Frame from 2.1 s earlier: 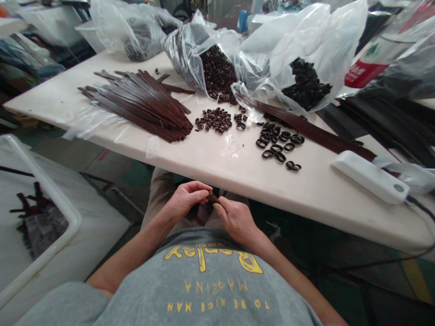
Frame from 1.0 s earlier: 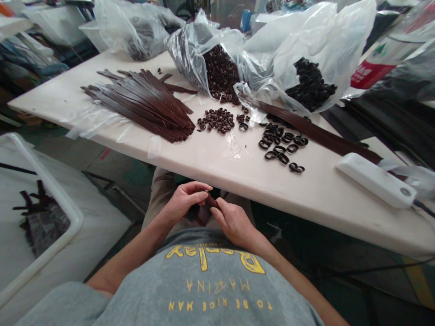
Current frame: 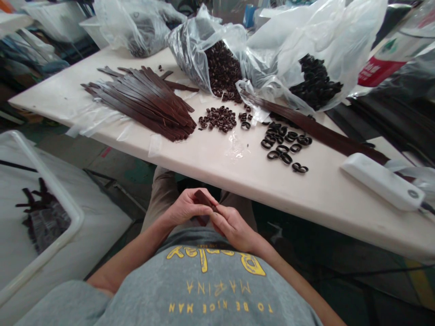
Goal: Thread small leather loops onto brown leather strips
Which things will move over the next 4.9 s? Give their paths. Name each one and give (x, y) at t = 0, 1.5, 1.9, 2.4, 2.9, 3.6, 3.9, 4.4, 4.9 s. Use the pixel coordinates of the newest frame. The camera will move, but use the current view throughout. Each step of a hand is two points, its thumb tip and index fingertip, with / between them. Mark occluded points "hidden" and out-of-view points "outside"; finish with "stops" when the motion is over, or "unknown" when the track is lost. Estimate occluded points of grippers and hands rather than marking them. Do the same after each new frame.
brown leather strip: (210, 205) (212, 203) (212, 204) (210, 204) (213, 202) stops
left hand: (213, 209)/(212, 202) (214, 208)/(215, 200) (210, 201)/(210, 197) (211, 207)/(211, 201) (212, 201)/(214, 198) (213, 196)/(214, 195) stops
right hand: (211, 212)/(216, 226) (210, 209)/(216, 224) (211, 210)/(218, 224) (209, 210)/(217, 226) (210, 206)/(217, 221) (211, 204)/(213, 214) stops

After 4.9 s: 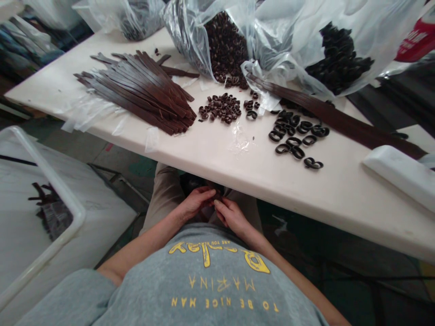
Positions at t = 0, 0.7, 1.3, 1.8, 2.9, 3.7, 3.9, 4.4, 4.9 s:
left hand: (216, 192)/(217, 192) (213, 192)/(217, 189) (216, 195)/(215, 195) (217, 193)/(215, 194) (215, 202)/(218, 198) (219, 195)/(215, 199) stops

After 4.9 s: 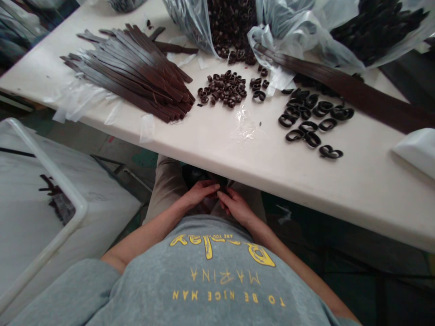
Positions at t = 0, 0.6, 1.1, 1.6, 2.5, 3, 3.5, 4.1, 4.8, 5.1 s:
brown leather strip: (222, 188) (222, 189) (221, 191) (221, 190) (219, 190) (219, 194) (202, 198) (189, 190) stops
left hand: (220, 186)/(219, 190) (220, 185)/(218, 190) (219, 189)/(220, 188) (219, 189)/(219, 186) (212, 181)/(214, 178) (214, 191)/(216, 185) (192, 196)/(197, 188) (195, 199)/(201, 191) (167, 175)/(175, 171) (171, 177)/(176, 171)
right hand: (217, 192)/(217, 197) (216, 192)/(216, 196) (216, 192)/(217, 201) (214, 194)/(212, 197) (216, 197)/(215, 197) (213, 201)/(215, 197) (217, 212)/(218, 211) (211, 207)/(219, 215) stops

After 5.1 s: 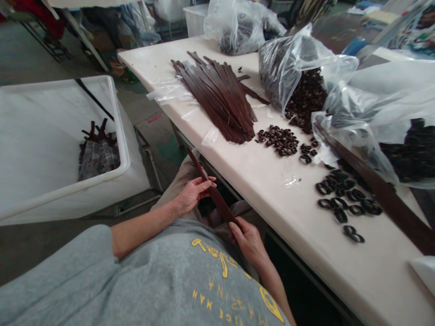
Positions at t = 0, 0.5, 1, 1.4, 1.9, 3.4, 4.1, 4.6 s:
brown leather strip: (218, 199) (217, 200) (224, 210) (221, 207) (229, 214) (255, 221) (256, 222) (248, 229)
small brown leather loop: hidden hidden hidden hidden hidden (255, 148) (265, 164) (265, 164)
left hand: (212, 182)/(214, 179) (208, 177)/(215, 182) (192, 166)/(200, 171) (201, 171)/(206, 173) (226, 209)/(229, 203) (260, 154)/(263, 146) (263, 238)/(264, 226) (252, 234)/(249, 226)
right hand: (229, 223)/(230, 232) (231, 221)/(230, 233) (248, 225)/(235, 228) (246, 227)/(234, 230) (228, 218)/(225, 227) (261, 234)/(254, 243) (263, 229)/(249, 240) (257, 235)/(249, 246)

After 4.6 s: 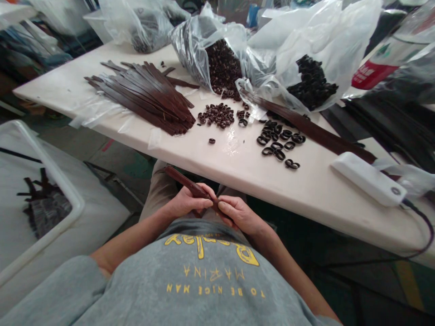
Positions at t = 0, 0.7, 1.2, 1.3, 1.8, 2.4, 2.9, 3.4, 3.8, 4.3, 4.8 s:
brown leather strip: (212, 201) (237, 197) (240, 188) (241, 187) (285, 174) (327, 168) (327, 172) (326, 171) (325, 172) (328, 169) (289, 168)
small brown leather loop: (216, 203) (190, 145) (211, 130) stops
clear plastic sleeve: hidden hidden hidden hidden hidden hidden hidden hidden (263, 114) (265, 112) (270, 141)
left hand: (214, 203)/(214, 198) (192, 147)/(192, 144) (200, 167)/(220, 176) (181, 228)/(218, 229) (277, 212)/(272, 215) (259, 149)/(257, 153) (255, 117)/(247, 122) (262, 116)/(254, 115) (265, 118)/(257, 116) (262, 113)/(255, 119) (268, 157)/(259, 162)
right hand: (218, 202)/(220, 215) (247, 204)/(247, 218) (245, 192)/(242, 205) (247, 191)/(244, 204) (289, 182)/(278, 192) (329, 176)/(311, 180) (328, 178)/(310, 180) (326, 178)/(309, 181) (323, 179)/(307, 181) (325, 178)/(310, 180) (293, 163)/(275, 163)

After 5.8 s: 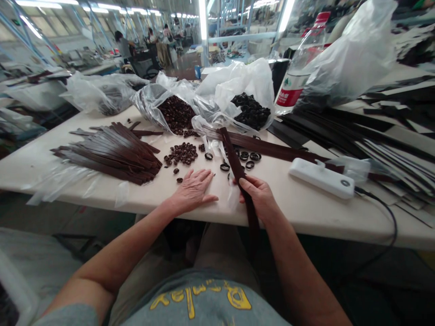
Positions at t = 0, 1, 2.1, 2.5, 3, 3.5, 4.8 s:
brown leather strip: (243, 186) (248, 184) (244, 221) (244, 217) (241, 214) (216, 211) (172, 247)
clear plastic sleeve: (232, 188) (230, 175) (217, 158) (230, 169) (240, 178) (198, 179) (137, 225)
left hand: (216, 196)/(215, 176) (235, 192)/(232, 195) (221, 169)/(220, 173) (239, 190)/(238, 195) (241, 205)/(243, 209) (227, 207)/(233, 212) (171, 243)/(179, 242)
right hand: (239, 179)/(234, 180) (246, 181)/(238, 182) (245, 227)/(241, 233) (243, 218)/(239, 226) (239, 225)/(232, 236) (222, 232)/(217, 240) (180, 256)/(188, 268)

